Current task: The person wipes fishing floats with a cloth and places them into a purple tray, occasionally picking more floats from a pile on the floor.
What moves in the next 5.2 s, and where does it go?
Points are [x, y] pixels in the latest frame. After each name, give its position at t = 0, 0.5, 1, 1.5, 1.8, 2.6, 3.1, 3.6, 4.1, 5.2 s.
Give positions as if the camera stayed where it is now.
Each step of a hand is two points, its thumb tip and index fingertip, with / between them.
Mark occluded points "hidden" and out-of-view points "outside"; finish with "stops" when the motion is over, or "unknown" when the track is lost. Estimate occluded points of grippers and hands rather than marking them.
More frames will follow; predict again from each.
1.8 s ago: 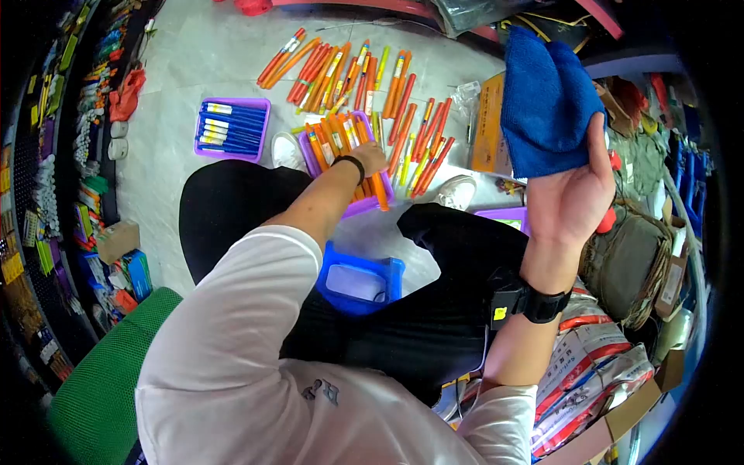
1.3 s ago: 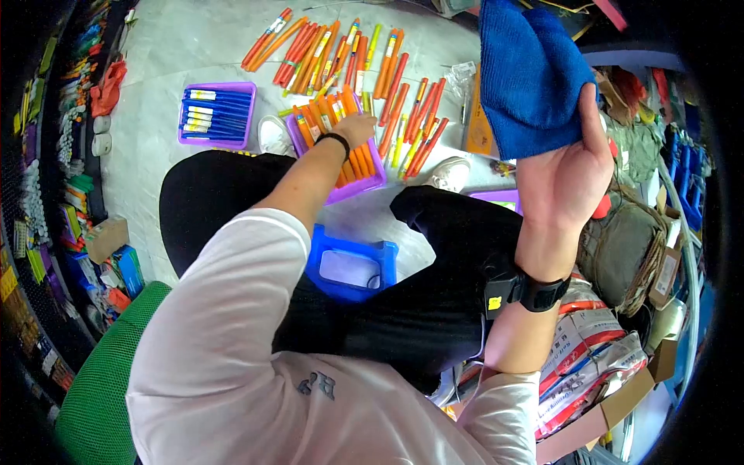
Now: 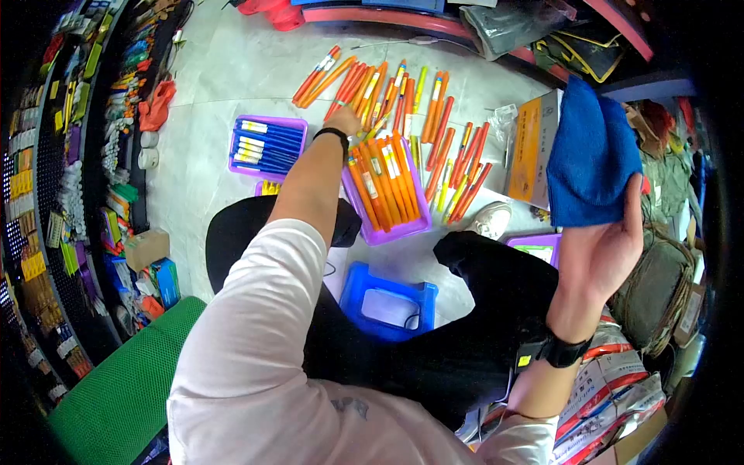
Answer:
blue cloth: [593, 157] [584, 153] [582, 138] [585, 163] [563, 158] [511, 79] [548, 151] [537, 161] [533, 159] [575, 147]
orange fishing float tube: hidden hidden [346, 77] [111, 175] [436, 232] [410, 188] [464, 189] [451, 199] [479, 176] [504, 175]
left hand: [358, 121]/[352, 120] [359, 127]/[351, 119] [311, 95]/[313, 90] [153, 333]/[189, 231] [445, 255]/[473, 228] [420, 203]/[404, 188] [456, 219]/[451, 187] [451, 232]/[441, 199] [459, 219]/[456, 188] [451, 222]/[438, 198]
right hand: [643, 177]/[612, 126] [624, 156]/[599, 125] [634, 150]/[597, 102] [634, 168]/[607, 126] [613, 159]/[580, 126] [516, 97]/[480, 117] [605, 151]/[572, 116] [577, 162]/[550, 127] [589, 164]/[551, 115] [608, 157]/[579, 121]

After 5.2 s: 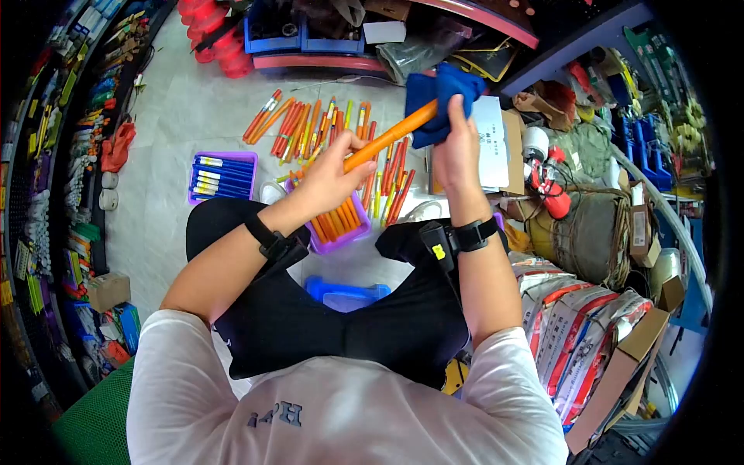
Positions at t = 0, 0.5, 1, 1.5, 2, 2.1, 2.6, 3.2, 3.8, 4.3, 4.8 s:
blue cloth: [442, 101] [386, 118] [370, 142] [426, 116] [389, 110] [420, 96] [440, 94] [384, 116] [384, 114] [438, 105] [445, 98]
orange fishing float tube: [401, 129] [388, 114] [382, 136] [383, 113] [381, 115] [388, 119] [391, 129] [375, 121] [359, 126] [125, 83] [318, 143]
left hand: [374, 165]/[363, 155] [370, 158]/[359, 144] [330, 131]/[328, 108] [342, 149]/[342, 141] [368, 155]/[359, 148] [366, 158]/[358, 151] [363, 165]/[356, 158] [365, 156]/[359, 145] [352, 152]/[346, 149] [121, 81]/[134, 73] [313, 142]/[314, 141]
right hand: [461, 96]/[443, 88] [386, 123]/[373, 127] [398, 115]/[376, 119] [467, 100]/[423, 85] [400, 112]/[379, 118] [434, 97]/[409, 98] [454, 88]/[430, 85] [385, 116]/[373, 123] [391, 111]/[374, 116] [477, 94]/[452, 76] [483, 88]/[456, 70]

